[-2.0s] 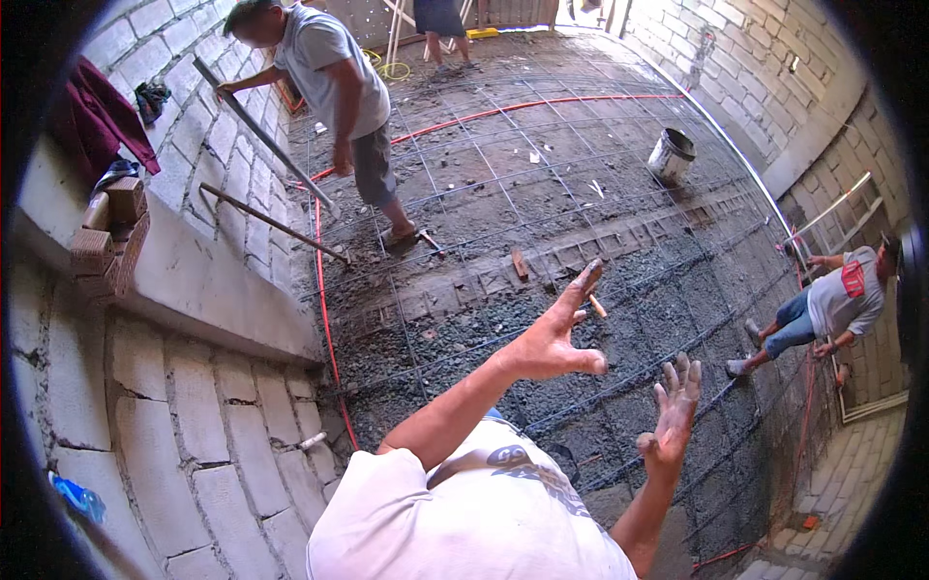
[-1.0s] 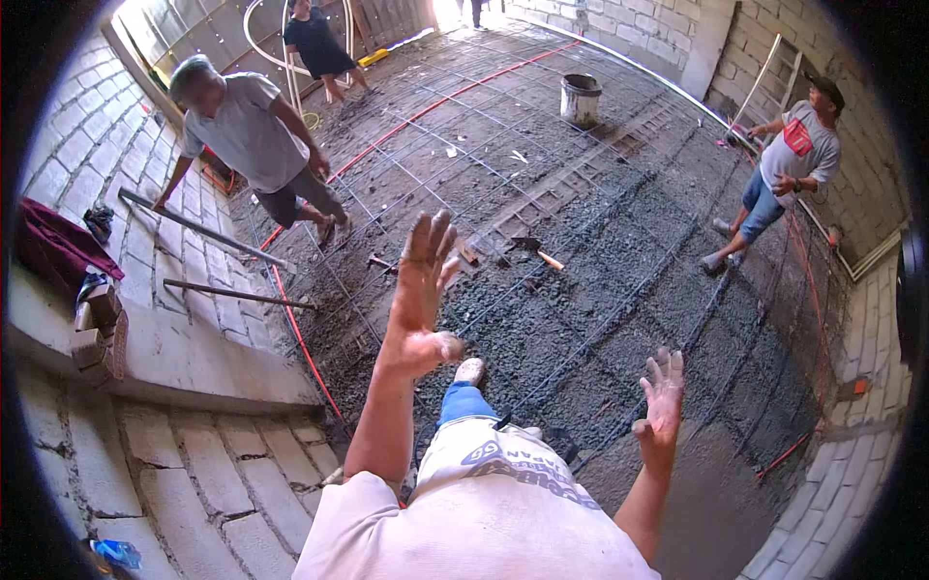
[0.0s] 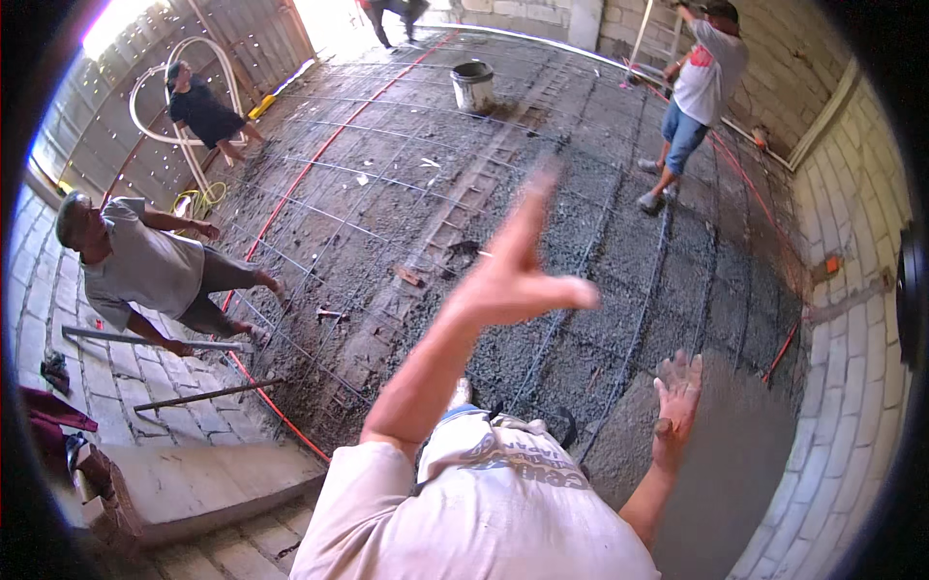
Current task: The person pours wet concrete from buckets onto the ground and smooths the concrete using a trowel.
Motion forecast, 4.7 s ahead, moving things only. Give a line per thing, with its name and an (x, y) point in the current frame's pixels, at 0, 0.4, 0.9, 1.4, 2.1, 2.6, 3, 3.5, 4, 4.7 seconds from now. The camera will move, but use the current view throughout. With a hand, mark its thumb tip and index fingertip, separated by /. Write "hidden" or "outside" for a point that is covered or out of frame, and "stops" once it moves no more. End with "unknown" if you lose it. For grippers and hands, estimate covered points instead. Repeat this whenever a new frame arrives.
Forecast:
left hand: (591, 304)/(544, 176) (560, 330)/(536, 225) (515, 340)/(464, 232) (332, 268)/(246, 124) (578, 328)/(549, 226) (453, 322)/(450, 256) (398, 241)/(433, 152) (532, 310)/(524, 267) (597, 269)/(581, 241) (606, 252)/(597, 250)
right hand: (663, 429)/(694, 357) (628, 394)/(663, 319) (607, 362)/(621, 279) (627, 388)/(653, 284) (638, 358)/(650, 276) (577, 356)/(613, 293) (598, 424)/(696, 335) (614, 387)/(651, 362) (666, 408)/(680, 402) (619, 299)/(610, 325)

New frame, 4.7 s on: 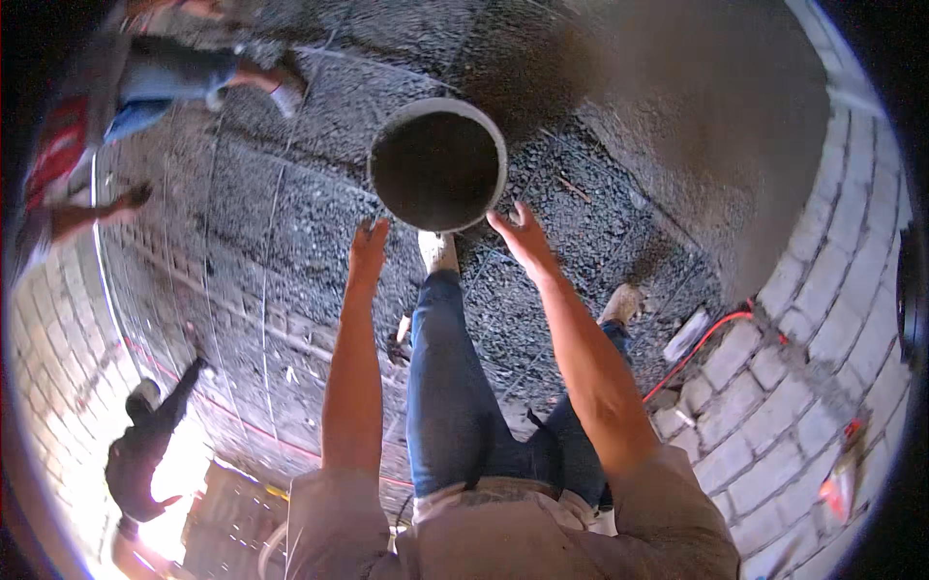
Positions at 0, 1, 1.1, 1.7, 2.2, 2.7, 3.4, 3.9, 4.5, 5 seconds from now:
dark bucket with yellow label: (437, 165) (524, 225) (585, 263) (698, 335) (707, 334) (721, 337) (713, 342) (699, 307) (725, 353) (758, 366)
rectangular metal trowel: (687, 333) (687, 333) (687, 333) (687, 333) (687, 333) (689, 336) (626, 383) stops
left hand: (382, 222)/(372, 221) (400, 202)/(418, 203) (468, 223)/(477, 225) (710, 299)/(687, 296) (718, 319)/(714, 302) (721, 338)/(721, 334) (723, 338)/(722, 333) (725, 330)/(724, 325) (748, 322)/(740, 318) (759, 317)/(752, 322)
right hand: (488, 217)/(518, 205) (585, 275)/(569, 269) (641, 325)/(621, 311) (687, 381)/(671, 371) (704, 351)/(684, 344) (677, 339)/(677, 343) (621, 337)/(613, 333) (645, 340)/(629, 326) (697, 383)/(685, 391) (744, 408)/(741, 417)

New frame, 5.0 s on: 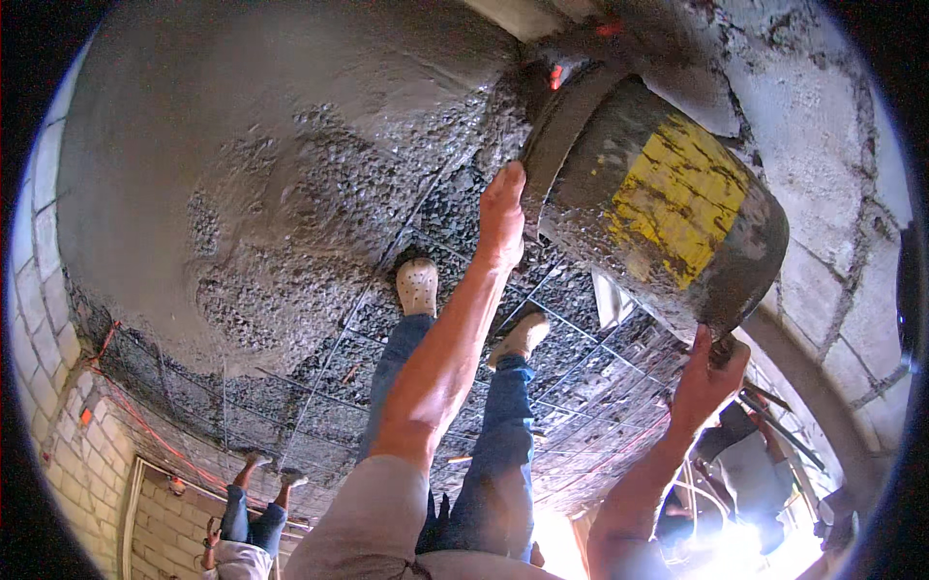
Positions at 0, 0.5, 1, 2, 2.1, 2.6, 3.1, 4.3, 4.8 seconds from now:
dark bucket with yellow label: (653, 203) (651, 205) (719, 216) (619, 542) (565, 522) (301, 495) (342, 448) (513, 464) (513, 464)
left hand: (514, 165)/(534, 168) (475, 195)/(504, 177) (494, 200)/(523, 182) (495, 334)/(521, 300) (455, 415)/(464, 388) (314, 502)/(319, 504) (346, 458)/(343, 456) (544, 350)/(525, 336) (518, 319)/(505, 308)
right hand: (703, 329)/(715, 340) (683, 392)/(730, 383) (808, 479)/(846, 428) (727, 424)/(778, 355) (691, 355)/(714, 308) (540, 360)/(559, 315) (427, 418)/(435, 386) (599, 292)/(607, 279) (577, 190)/(586, 179)

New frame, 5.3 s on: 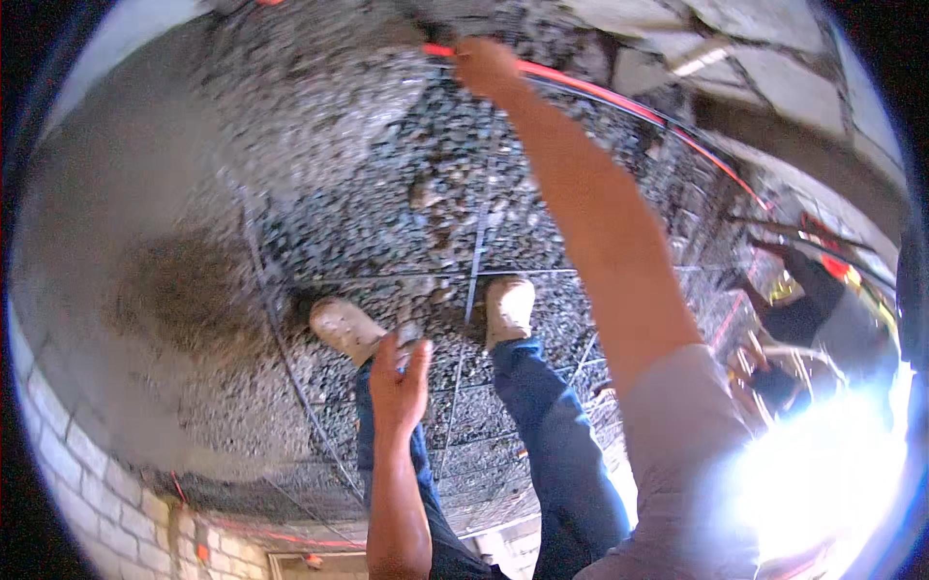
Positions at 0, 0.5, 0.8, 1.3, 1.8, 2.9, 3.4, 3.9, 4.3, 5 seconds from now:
rectangular metal trowel: (602, 187) (602, 187) (602, 187) (602, 187) (602, 187) (602, 187) (567, 188) (251, 83) (309, 85) (277, 71)
left hand: (423, 344)/(405, 331) (452, 336)/(434, 328) (447, 335)/(428, 324) (440, 334)/(418, 326) (432, 337)/(410, 325) (455, 325)/(423, 318) (449, 336)/(425, 324) (395, 335)/(384, 325) (375, 322)/(369, 319) (372, 320)/(364, 306)
right hand: (450, 68)/(453, 61) (464, 65)/(465, 60) (454, 82)/(459, 78) (371, 61)/(384, 54) (370, 46)/(390, 54) (613, 218)/(622, 196) (585, 212)/(591, 198) (242, 86)/(250, 60) (300, 84)/(315, 62) (261, 78)/(272, 53)

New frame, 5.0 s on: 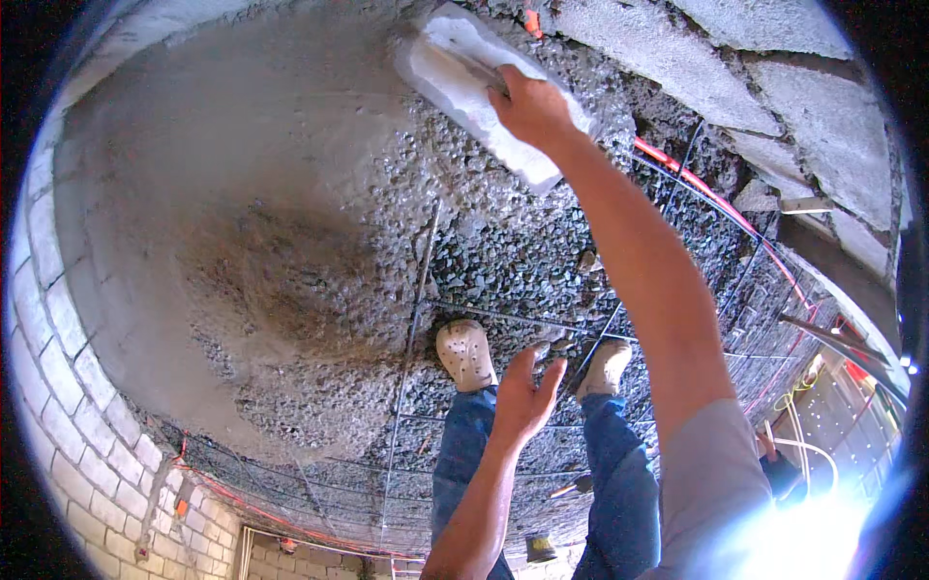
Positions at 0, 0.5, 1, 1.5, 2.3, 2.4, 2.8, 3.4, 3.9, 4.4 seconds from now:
rectangular metal trowel: (492, 96) (448, 99) (525, 138) (491, 122) (495, 124) (484, 114) (480, 103) (597, 166) (593, 147) (608, 168)
right hand: (492, 100)/(503, 79) (451, 100)/(462, 81) (537, 141)/(550, 122) (494, 126)/(507, 109) (503, 121)/(514, 100) (492, 115)/(501, 93) (470, 102)/(480, 87) (596, 172)/(602, 152) (585, 146)/(594, 131) (611, 167)/(620, 154)

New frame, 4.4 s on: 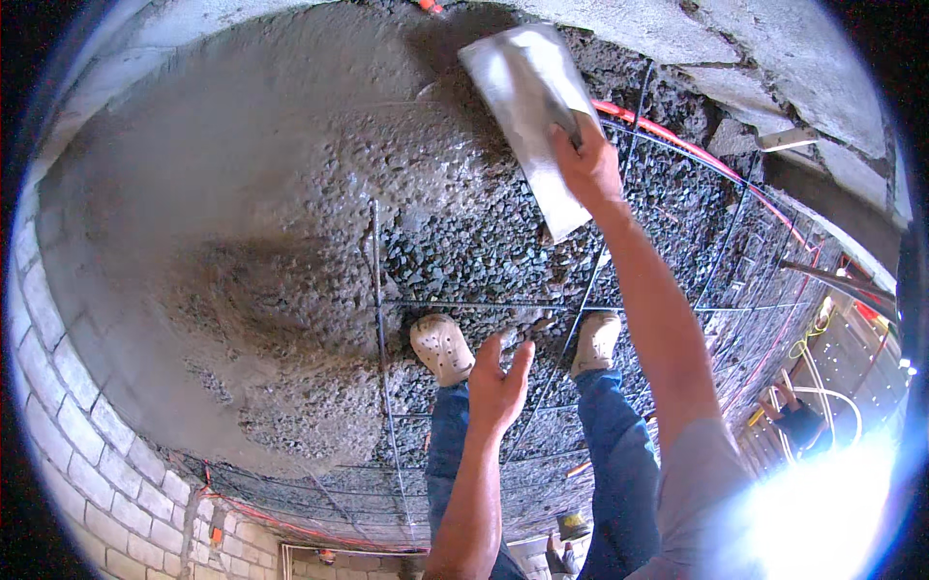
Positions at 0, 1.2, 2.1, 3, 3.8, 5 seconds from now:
rectangular metal trowel: (537, 128) (346, 117) (527, 133) (557, 155) (505, 119) (322, 152)
left hand: (531, 346)/(513, 333) (516, 356)/(496, 343) (510, 358)/(489, 349) (502, 359)/(481, 351) (503, 360)/(485, 354) (491, 365)/(477, 357)
right hand: (555, 127)/(566, 111) (336, 122)/(345, 101) (525, 140)/(545, 121) (561, 160)/(573, 157) (505, 121)/(532, 109) (340, 148)/(344, 117)

